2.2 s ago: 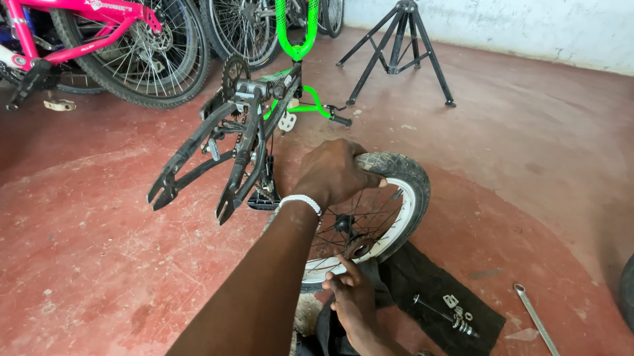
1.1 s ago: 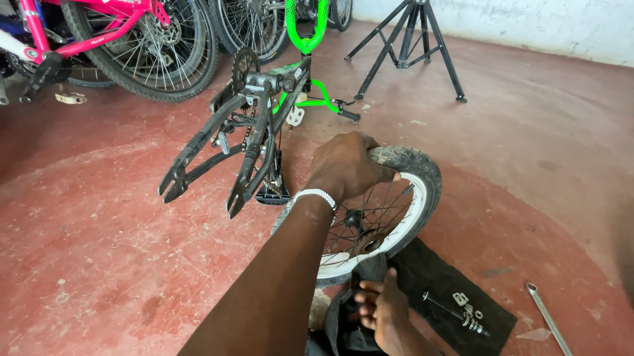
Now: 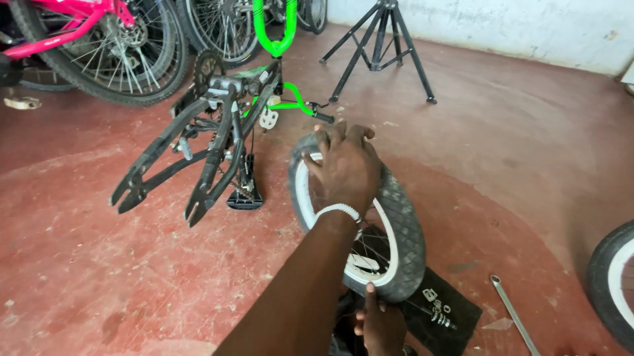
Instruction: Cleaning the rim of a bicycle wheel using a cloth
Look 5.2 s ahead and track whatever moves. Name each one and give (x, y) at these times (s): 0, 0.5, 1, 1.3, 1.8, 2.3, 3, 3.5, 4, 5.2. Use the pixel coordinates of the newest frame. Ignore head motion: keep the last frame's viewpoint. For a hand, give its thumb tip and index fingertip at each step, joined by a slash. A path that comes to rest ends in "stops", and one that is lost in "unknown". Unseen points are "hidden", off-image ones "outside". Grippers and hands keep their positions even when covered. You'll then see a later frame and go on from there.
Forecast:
small bicycle wheel with white rim: (358, 218) (357, 210) (345, 204) (339, 201) (328, 201) (331, 206) (343, 211) (338, 207) (335, 208) (333, 207)
crumpled black cleaning cloth: (344, 326) (344, 326) (344, 326) (328, 321) (342, 297) (336, 298) (331, 291) (333, 295) (324, 282) (317, 291)
left hand: (373, 147)/(372, 138) (390, 152)/(370, 141) (374, 164)/(347, 146) (331, 173)/(328, 139) (326, 176)/(311, 147) (345, 181)/(325, 166) (365, 192)/(352, 167) (346, 190)/(333, 168) (342, 188)/(338, 163) (339, 194)/(329, 167)
right hand: (373, 285)/(364, 306) (366, 249)/(366, 250) (381, 257)/(375, 264) (337, 292)/(355, 316) (372, 252)/(364, 245) (344, 232)/(353, 215) (376, 229)/(369, 229) (377, 237)/(356, 252) (345, 228)/(347, 202) (334, 237)/(321, 215)

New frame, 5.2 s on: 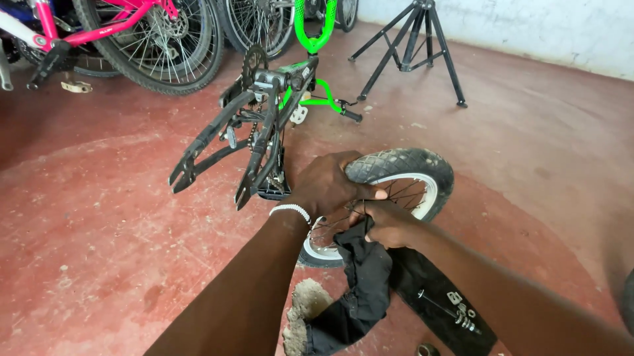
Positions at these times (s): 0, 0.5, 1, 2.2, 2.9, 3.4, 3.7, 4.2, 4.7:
crumpled black cleaning cloth: (362, 285) (370, 290) (366, 288) (360, 277) (337, 295) (336, 291) (340, 299) (333, 300) (334, 290)
left hand: (381, 196)/(370, 170) (386, 195)/(379, 170) (382, 193)/(376, 175) (401, 187)/(373, 174) (393, 176)/(362, 169) (391, 179)/(363, 172) (388, 182)/(360, 175) (388, 181)/(360, 173) (371, 179)/(351, 170)
right hand: (365, 238)/(352, 216) (380, 242)/(374, 210) (375, 239)/(373, 208) (407, 235)/(419, 224) (355, 255)/(352, 243) (363, 242)/(361, 243) (341, 256)/(341, 248) (330, 253)/(329, 248) (377, 247)/(367, 244)

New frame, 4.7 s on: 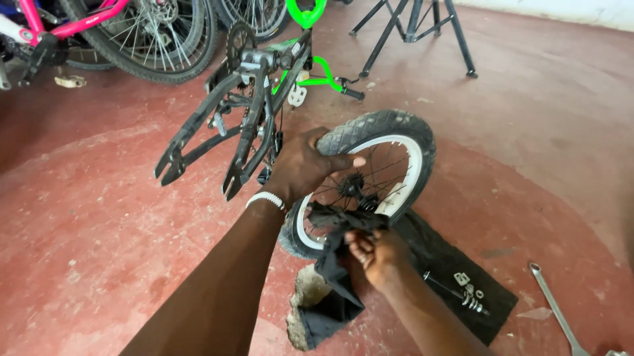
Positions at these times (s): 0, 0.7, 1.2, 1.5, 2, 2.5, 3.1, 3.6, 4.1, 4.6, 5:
small bicycle wheel with white rim: (357, 186) (356, 192) (361, 191) (358, 191) (367, 195) (362, 191) (358, 190) (353, 190) (358, 190) (354, 191) (347, 189)
crumpled black cleaning cloth: (335, 275) (362, 284) (361, 278) (356, 279) (352, 274) (349, 297) (360, 298) (346, 274) (349, 277) (345, 269) (355, 293)
left hand: (362, 161)/(342, 153) (353, 166)/(335, 161) (366, 165)/(344, 157) (367, 168)/(348, 157) (376, 173)/(362, 158) (363, 169)/(346, 159) (359, 166)/(338, 153) (353, 165)/(337, 161) (354, 160)/(341, 153) (349, 160)/(338, 155) (341, 163)/(323, 159)
right hand: (377, 230)/(367, 228) (401, 242)/(406, 239) (371, 220)/(385, 201) (369, 213)/(385, 207) (393, 208)/(385, 222) (379, 280)/(387, 263) (385, 257)/(389, 272) (396, 224)/(389, 228) (379, 214)/(382, 204) (383, 217)/(383, 216) (384, 240)/(373, 241)

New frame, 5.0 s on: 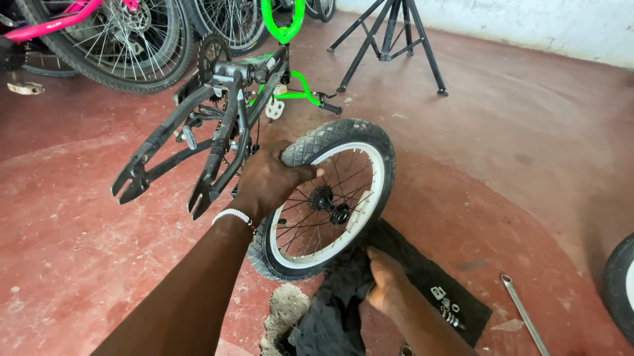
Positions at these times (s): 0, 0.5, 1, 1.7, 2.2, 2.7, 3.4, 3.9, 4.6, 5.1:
small bicycle wheel with white rim: (323, 201) (323, 202) (327, 201) (364, 206) (358, 194) (347, 202) (336, 202) (342, 201) stops
crumpled black cleaning cloth: (332, 307) (335, 301) (318, 285) (364, 288) (364, 282) (350, 300) (330, 304) (319, 307) (334, 304) (326, 293)
left hand: (317, 174)/(299, 170) (314, 174)/(303, 167) (321, 177)/(311, 170) (315, 194)/(296, 205) (340, 176)/(332, 143) (352, 159)/(317, 141) (339, 172)/(335, 146) (337, 173)/(331, 150) stops
right hand: (362, 251)/(351, 252) (353, 223)/(351, 219) (351, 222)/(340, 230) (382, 223)/(386, 237) (371, 226)/(374, 228) (353, 231)/(358, 227) (349, 227)/(357, 228) (351, 252)/(344, 242) (356, 229)/(352, 235) (356, 227)/(354, 232)

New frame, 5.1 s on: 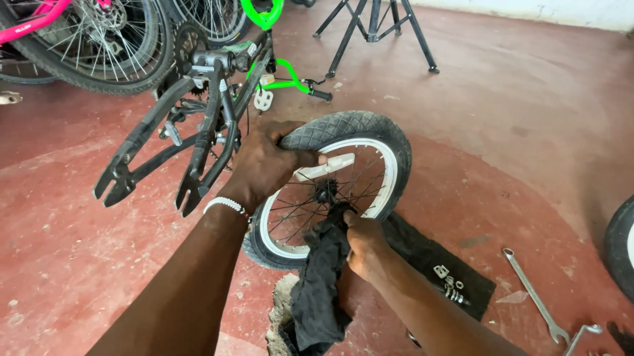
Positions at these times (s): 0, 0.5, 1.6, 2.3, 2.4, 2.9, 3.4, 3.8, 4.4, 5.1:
small bicycle wheel with white rim: (327, 191) (321, 192) (309, 187) (319, 190) (315, 192) (295, 196) (296, 198) (303, 203) (299, 203) (303, 198)
crumpled black cleaning cloth: (321, 282) (314, 279) (331, 298) (339, 303) (336, 301) (332, 299) (330, 275) (346, 263) (333, 294) (325, 295)
left hand: (319, 162)/(309, 132) (314, 160)/(302, 130) (289, 155)/(283, 134) (308, 157)/(296, 134) (301, 160)/(292, 139) (296, 162)/(271, 128) (286, 170)/(264, 155) (312, 145)/(289, 121) (294, 154)/(280, 130) (297, 142)/(297, 113)
right hand: (347, 214)/(346, 220) (341, 208)/(338, 218) (354, 204)/(351, 220) (334, 232)/(333, 219) (337, 228)/(332, 220) (341, 242)/(341, 241) (359, 200)/(352, 199) (351, 189)/(358, 185) (327, 226)/(327, 216) (325, 214)/(327, 196)

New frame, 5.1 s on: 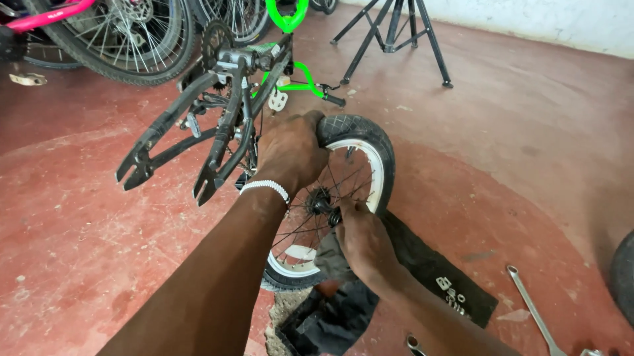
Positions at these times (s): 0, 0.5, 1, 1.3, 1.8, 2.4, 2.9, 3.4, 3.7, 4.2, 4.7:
crumpled black cleaning cloth: (335, 302) (338, 292) (330, 296) (339, 319) (353, 298) (349, 304) (351, 302) (357, 320) (355, 314) (364, 311) (339, 302)
left hand: (322, 148)/(322, 120) (340, 150)/(334, 119) (335, 155)/(338, 123) (314, 149)/(320, 127) (322, 152)/(324, 130) (338, 155)/(339, 132) (340, 145)/(334, 130) (328, 148)/(331, 129) (324, 151)/(327, 133) (326, 153)/(329, 125) (334, 152)/(331, 126)
right hand: (340, 221)/(344, 203) (355, 224)/(351, 227) (347, 233)/(336, 239) (342, 280)/(337, 269) (350, 229)/(357, 219) (349, 223)/(355, 236) (354, 221)/(355, 232) (383, 259)/(376, 269) (359, 238)/(357, 240) (358, 240)/(358, 228) (343, 226)/(347, 225)

